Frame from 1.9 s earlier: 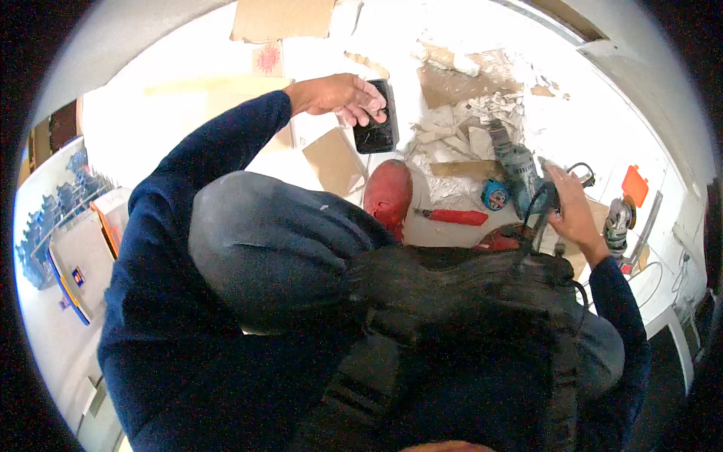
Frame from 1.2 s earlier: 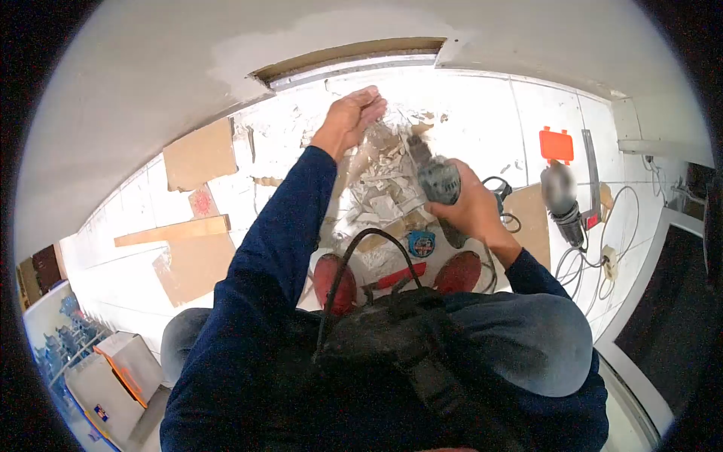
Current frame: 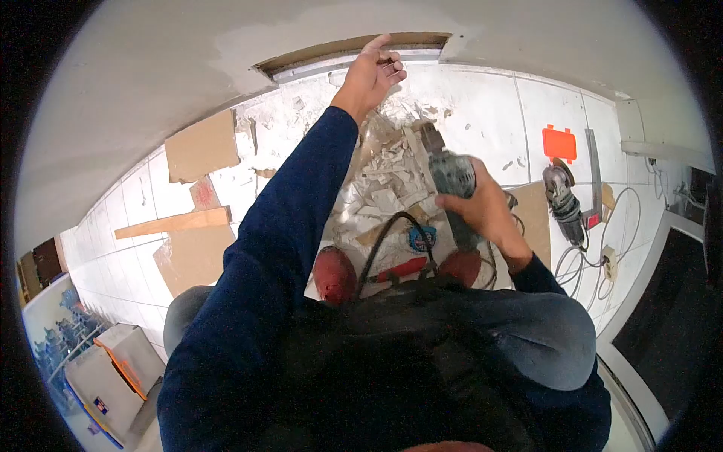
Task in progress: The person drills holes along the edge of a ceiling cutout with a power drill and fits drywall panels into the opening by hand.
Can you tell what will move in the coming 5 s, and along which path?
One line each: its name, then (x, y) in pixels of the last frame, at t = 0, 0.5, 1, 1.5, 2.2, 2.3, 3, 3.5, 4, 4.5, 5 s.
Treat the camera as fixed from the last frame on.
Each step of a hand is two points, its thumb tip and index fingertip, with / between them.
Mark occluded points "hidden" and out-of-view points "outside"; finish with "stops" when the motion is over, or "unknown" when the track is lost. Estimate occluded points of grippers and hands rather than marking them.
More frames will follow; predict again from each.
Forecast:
teal corded power drill: (452, 177) (455, 200) (457, 200) (458, 164) (451, 155) (451, 155) (445, 118) (422, 105) stops
small black screw: hidden hidden hidden (427, 80) (419, 73) (421, 73) (415, 49) (399, 39) (397, 38) stops
left hand: (379, 52)/(383, 41) (392, 39)/(387, 44) (393, 38)/(388, 39) (423, 71)/(429, 73) (413, 63)/(422, 69) (414, 64)/(420, 68) (406, 43)/(419, 47) (391, 39)/(403, 41) stops
right hand: (439, 198)/(460, 159) (447, 220)/(465, 180) (451, 218)/(466, 180) (448, 181)/(469, 150) (432, 174)/(457, 143) (433, 174)/(458, 143) (427, 132)/(460, 110) (404, 118)/(441, 103) stops

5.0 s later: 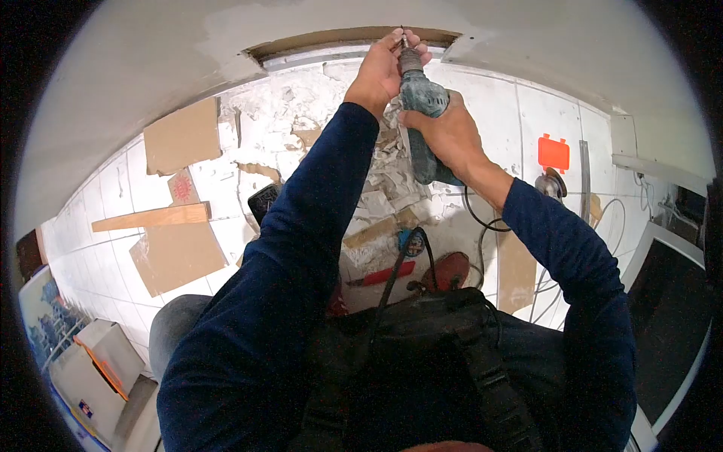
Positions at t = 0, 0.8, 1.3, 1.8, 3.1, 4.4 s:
teal corded power drill: (424, 104) (422, 105) (424, 102) (426, 115) (431, 118) (428, 112)
left hand: (398, 32)/(410, 37) (395, 32)/(404, 38) (393, 31)/(408, 38) (433, 82)/(434, 93) (369, 30)/(378, 32) (346, 19)/(368, 4)
right hand: (405, 119)/(442, 104) (402, 120)/(440, 104) (407, 117)/(442, 101) (408, 126)/(455, 81) (468, 170)/(456, 119) (468, 165)/(451, 112)

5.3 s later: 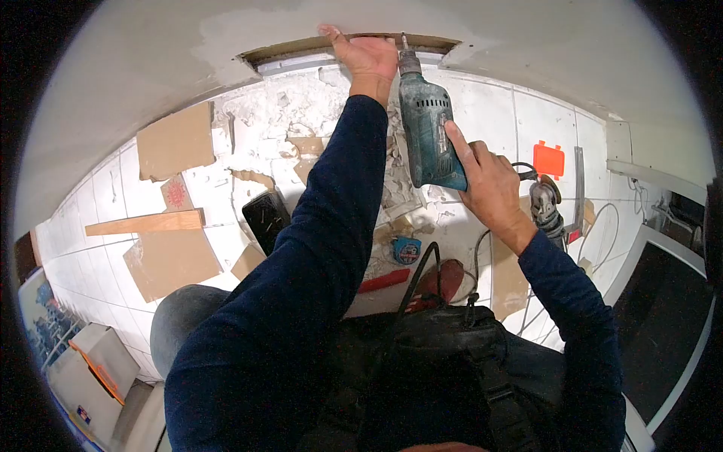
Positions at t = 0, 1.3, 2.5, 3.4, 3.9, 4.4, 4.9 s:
teal corded power drill: (427, 122) (427, 119) (427, 118) (425, 116) (425, 117) (430, 130) (437, 169)
left hand: (321, 27)/(357, 8) (319, 30)/(355, 6) (318, 30)/(356, 9) (383, 54)/(414, 64) (399, 51)/(422, 63) (396, 55)/(395, 65) (400, 35)/(388, 44)
right hand: (464, 176)/(450, 124) (471, 168)/(448, 122) (468, 168)/(447, 121) (458, 176)/(447, 119) (457, 172)/(445, 118) (468, 181)/(450, 134) (473, 224)/(458, 173)

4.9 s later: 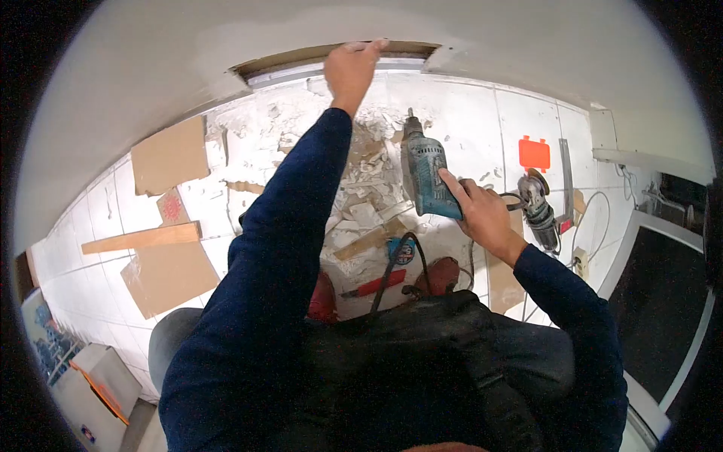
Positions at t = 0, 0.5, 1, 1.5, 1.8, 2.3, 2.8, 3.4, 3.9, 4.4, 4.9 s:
teal corded power drill: (425, 168) (429, 173) (435, 173) (438, 173) (438, 173) (435, 174) (465, 137) (469, 129) (475, 126) (472, 132) (469, 127)
left hand: (383, 43)/(371, 52) (382, 43)/(373, 54) (264, 221)/(256, 216) (269, 245)/(264, 230) (270, 243)/(265, 229) (401, 167)/(382, 169) (457, 84)/(459, 97) (456, 74)/(460, 87) (456, 66)/(472, 78) (460, 78)/(445, 89) (460, 63)/(469, 76)
right hand: (464, 219)/(446, 170) (469, 208)/(446, 175) (464, 206)/(456, 172) (412, 66)/(447, 54) (406, 61)/(443, 51) (464, 211)/(461, 172) (491, 184)/(494, 145) (495, 174)/(497, 136) (501, 166)/(503, 138) stops

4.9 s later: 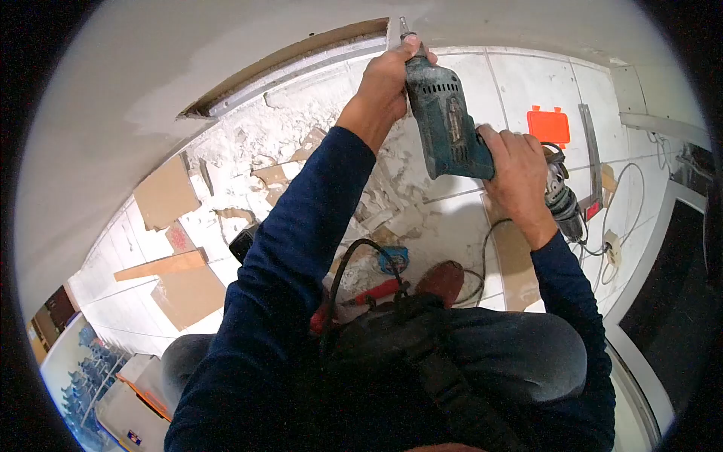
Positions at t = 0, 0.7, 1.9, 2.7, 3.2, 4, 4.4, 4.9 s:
teal corded power drill: (442, 115) (443, 139) (448, 169) (436, 123) (438, 119) (435, 122) (433, 123) (455, 183)
left hand: (413, 36)/(431, 49) (409, 40)/(397, 63) (400, 52)/(378, 57) (416, 69)/(416, 82) (410, 68)/(416, 81) (414, 80)/(406, 77) (415, 76)/(405, 86) (271, 150)/(270, 150)
right hand: (491, 162)/(483, 128) (488, 181)/(483, 155) (484, 207)/(479, 181) (479, 152)/(469, 128) (487, 145)/(475, 122) (478, 144)/(472, 129) (481, 146)/(469, 127) (492, 218)/(482, 198)

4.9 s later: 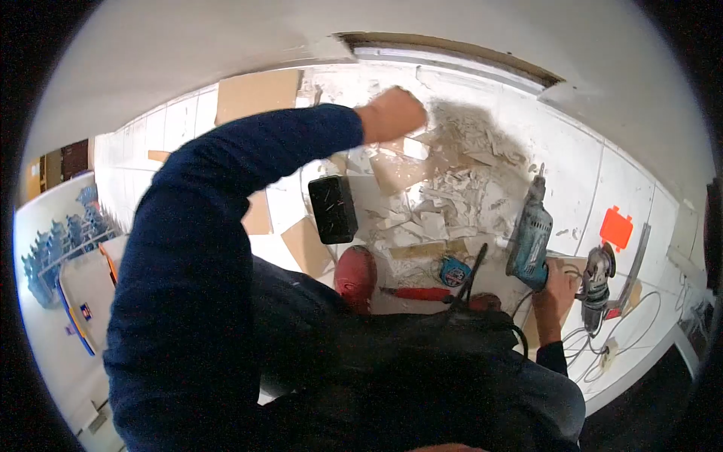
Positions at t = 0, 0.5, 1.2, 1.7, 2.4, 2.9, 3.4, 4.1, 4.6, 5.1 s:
teal corded power drill: (532, 235) (531, 234) (528, 239) (532, 234) (535, 236) (531, 237) (527, 240) (528, 233) (526, 225) (434, 160)
small black screw: hidden hidden hidden hidden hidden hidden (418, 39) (379, 35) (412, 56) (403, 58)
left hand: (405, 120)/(403, 118) (330, 38)/(310, 57) (333, 38)/(335, 46) (321, 200)/(319, 197) (339, 191)/(334, 186) (326, 198)/(333, 189) (409, 38)/(423, 42) (376, 38)/(376, 42) (404, 53)/(415, 56) (395, 52)/(406, 56)
right hand: (545, 279)/(548, 258) (538, 280)/(546, 259) (536, 280)/(543, 259) (534, 281)/(545, 255) (533, 282)/(547, 251) (524, 290)/(547, 251) (537, 274)/(560, 229) (506, 254)/(545, 232) (508, 245)/(537, 232) (412, 197)/(456, 169)

